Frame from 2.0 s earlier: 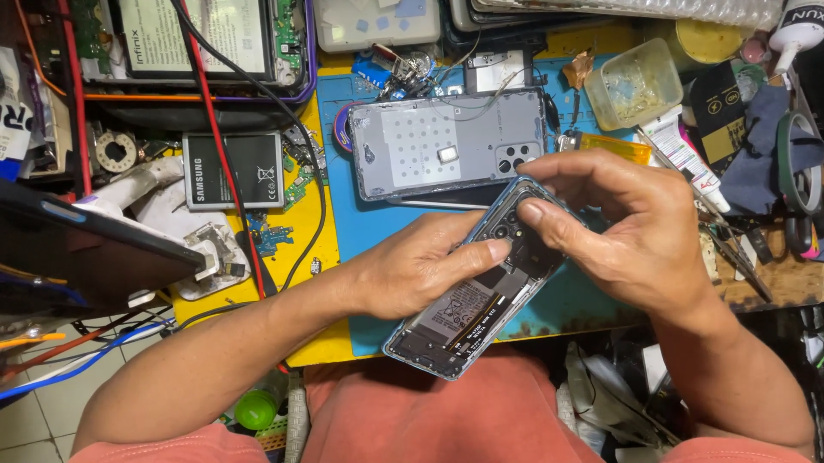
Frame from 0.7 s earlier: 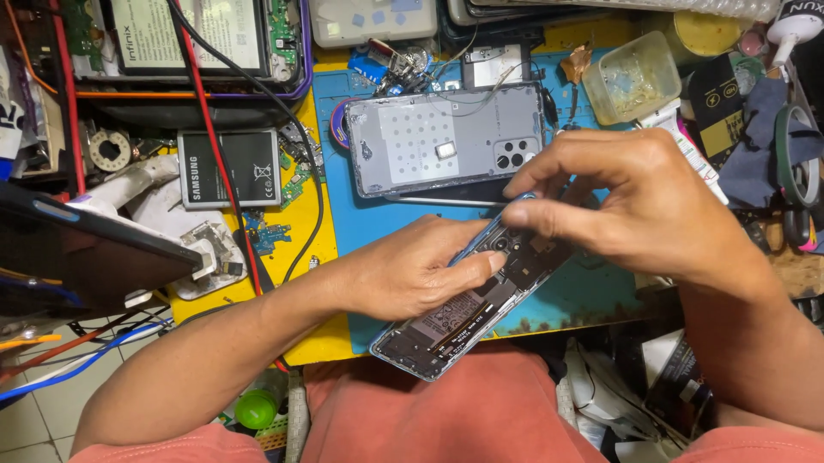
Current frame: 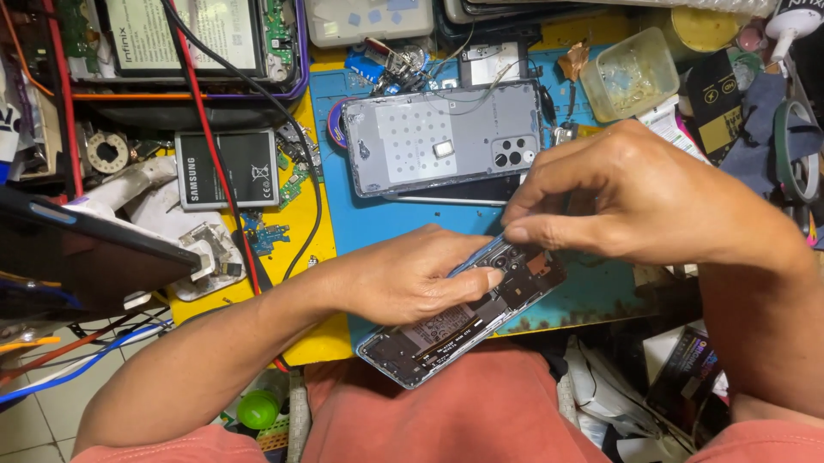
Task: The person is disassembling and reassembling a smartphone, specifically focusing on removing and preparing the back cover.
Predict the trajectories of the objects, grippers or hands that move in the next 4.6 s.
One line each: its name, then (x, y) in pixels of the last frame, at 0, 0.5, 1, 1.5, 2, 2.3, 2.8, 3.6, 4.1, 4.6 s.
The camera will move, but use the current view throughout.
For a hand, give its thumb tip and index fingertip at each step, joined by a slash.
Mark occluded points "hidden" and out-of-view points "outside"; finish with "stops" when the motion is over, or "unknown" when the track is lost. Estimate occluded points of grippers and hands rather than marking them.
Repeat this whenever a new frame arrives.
opened smartphone body with exposed battery: (461, 309) (461, 308) (460, 310) (341, 135) (356, 134) (428, 195) (440, 170) (414, 295) (480, 140) (480, 140)
blue phone back cover with grey inside: (442, 139) (442, 139) (442, 139) (467, 127) (592, 34) (630, 38) (589, 87) (485, 211) (458, 298) (528, 193)
left hand: (498, 276)/(457, 287) (496, 277)/(462, 287) (496, 276)/(464, 286) (275, 73)/(338, 91) (295, 67)/(353, 125) (448, 141)/(467, 145) (449, 126)/(430, 94) (407, 259)/(387, 173) (416, 240)/(445, 246) (518, 174)/(526, 150)
right hand: (513, 238)/(515, 235) (517, 236)/(529, 236) (527, 222)/(523, 218) (474, 173)/(484, 160) (682, 34)/(686, 29) (728, 37)/(731, 23) (664, 114)/(684, 98) (541, 218)/(534, 208) (529, 295)/(502, 281) (610, 197)/(596, 158)

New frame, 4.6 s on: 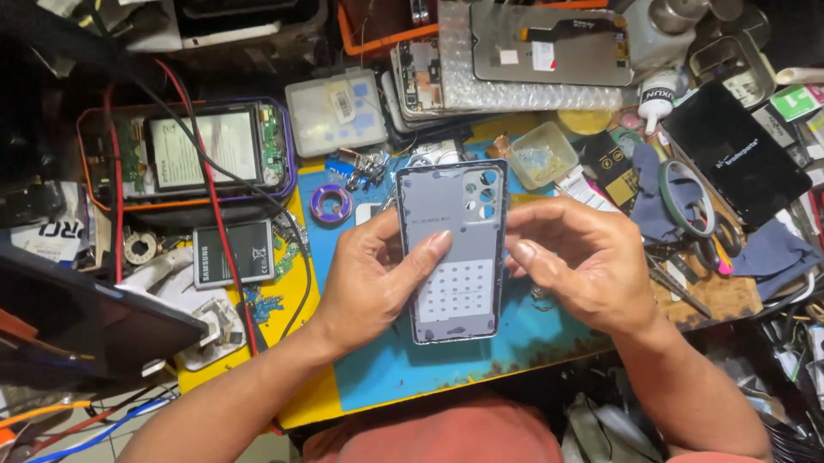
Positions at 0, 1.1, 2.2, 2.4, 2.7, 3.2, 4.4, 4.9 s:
blue phone back cover with grey inside: (452, 253) (470, 271) (477, 273) (464, 293) (451, 310) (447, 320) stops
left hand: (445, 240)/(453, 221) (464, 257)/(472, 245) (468, 267)/(427, 291) (470, 275)/(442, 291) (477, 277)/(453, 288) (473, 269)/(445, 297) (466, 255)/(463, 282) (470, 267)/(442, 294)
right hand: (515, 252)/(506, 224) (519, 255)/(528, 221) (500, 261)/(498, 252) (526, 245)/(525, 208) (505, 244)/(508, 251) (498, 247)/(495, 243) (538, 239)/(527, 231) (500, 253)/(496, 248)

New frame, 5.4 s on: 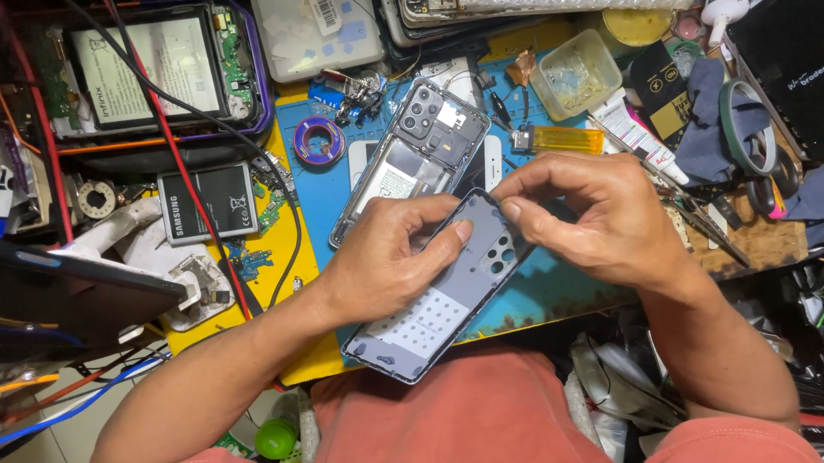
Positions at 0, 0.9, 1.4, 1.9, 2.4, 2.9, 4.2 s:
left hand: (466, 223)/(429, 254) (471, 214)/(437, 252) (468, 215)/(427, 252) (463, 210)/(431, 245) (458, 206)/(439, 238) (458, 206)/(453, 229) (467, 218)/(492, 206)
right hand: (505, 205)/(500, 196) (506, 221)/(502, 202) (495, 212)/(503, 222) (521, 230)/(516, 210) (515, 219)/(515, 222) (508, 216)/(512, 198) (513, 214)/(509, 208)

